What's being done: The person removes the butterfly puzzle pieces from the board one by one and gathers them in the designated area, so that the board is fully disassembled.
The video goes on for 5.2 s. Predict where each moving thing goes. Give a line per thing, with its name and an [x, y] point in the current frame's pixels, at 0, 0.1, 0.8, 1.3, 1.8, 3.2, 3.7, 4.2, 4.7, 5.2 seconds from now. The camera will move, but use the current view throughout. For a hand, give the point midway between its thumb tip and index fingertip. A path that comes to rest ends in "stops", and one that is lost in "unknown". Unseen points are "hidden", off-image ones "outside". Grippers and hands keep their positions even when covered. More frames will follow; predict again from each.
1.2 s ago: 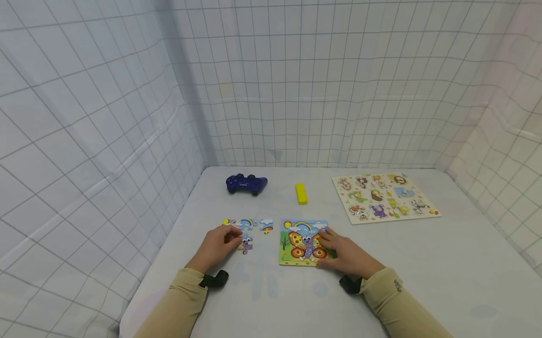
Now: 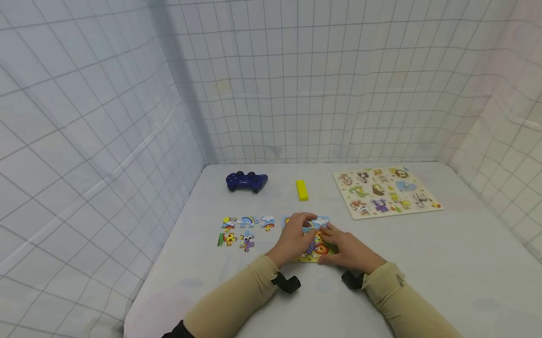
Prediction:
yellow upper-wing puzzle piece: [320, 238] [320, 238] [323, 237] [323, 237] [322, 237] [322, 235] [320, 231] [301, 222] [270, 221] [265, 234]
left hand: [307, 224] [309, 227] [310, 240] [310, 234] [307, 234] [306, 232] [303, 227] [283, 215] [254, 217] [250, 231]

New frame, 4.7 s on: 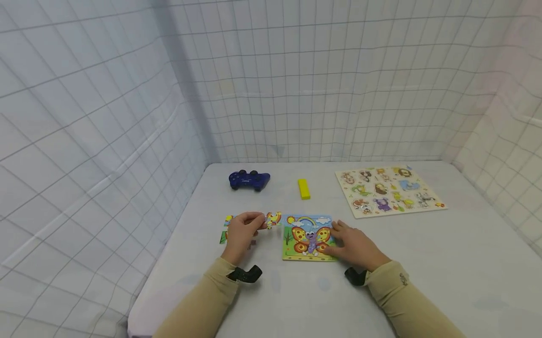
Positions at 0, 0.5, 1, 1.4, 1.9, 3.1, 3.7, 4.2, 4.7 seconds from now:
yellow upper-wing puzzle piece: [273, 220] [267, 233] [268, 233] [270, 235] hidden hidden hidden hidden hidden
left hand: [256, 215] [252, 230] [252, 233] [256, 235] [275, 237] [284, 250] [285, 250] [286, 250] [282, 246]

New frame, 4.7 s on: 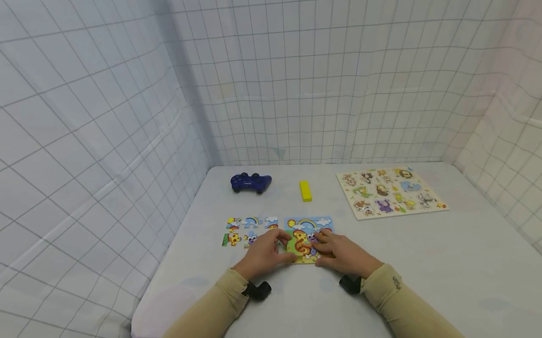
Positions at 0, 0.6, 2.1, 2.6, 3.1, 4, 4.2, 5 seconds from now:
green corner puzzle piece with orange wing: [297, 247] [230, 239] [227, 259] stops
left hand: [284, 247] [219, 243] [216, 258] [282, 245] [293, 252] [294, 253] [294, 254] [296, 249]
right hand: [304, 253] [305, 253] [304, 253] [304, 254] [305, 254] [315, 254] stops

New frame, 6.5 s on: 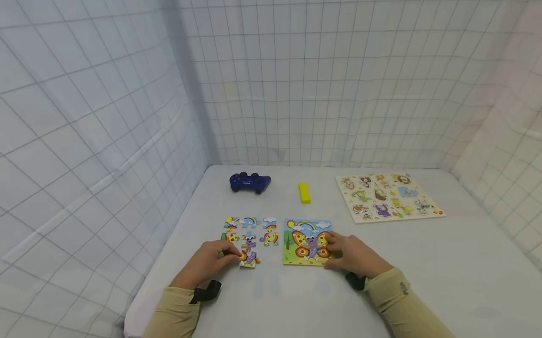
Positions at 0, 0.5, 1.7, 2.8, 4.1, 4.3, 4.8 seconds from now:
left hand: [231, 258] [232, 261] [237, 255] [307, 254] [311, 258] stops

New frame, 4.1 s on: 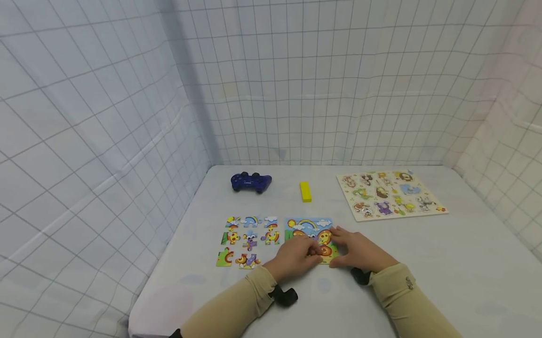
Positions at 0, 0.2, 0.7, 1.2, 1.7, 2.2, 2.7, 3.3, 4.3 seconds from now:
corner puzzle piece with orange wing spot: [326, 253] [326, 252] [326, 253] [326, 252] [317, 241] [286, 220] [270, 244] [270, 254] hidden
left hand: [312, 256] [312, 256] [312, 257] [313, 256] [303, 244] [270, 226] [257, 249] [256, 258] unknown

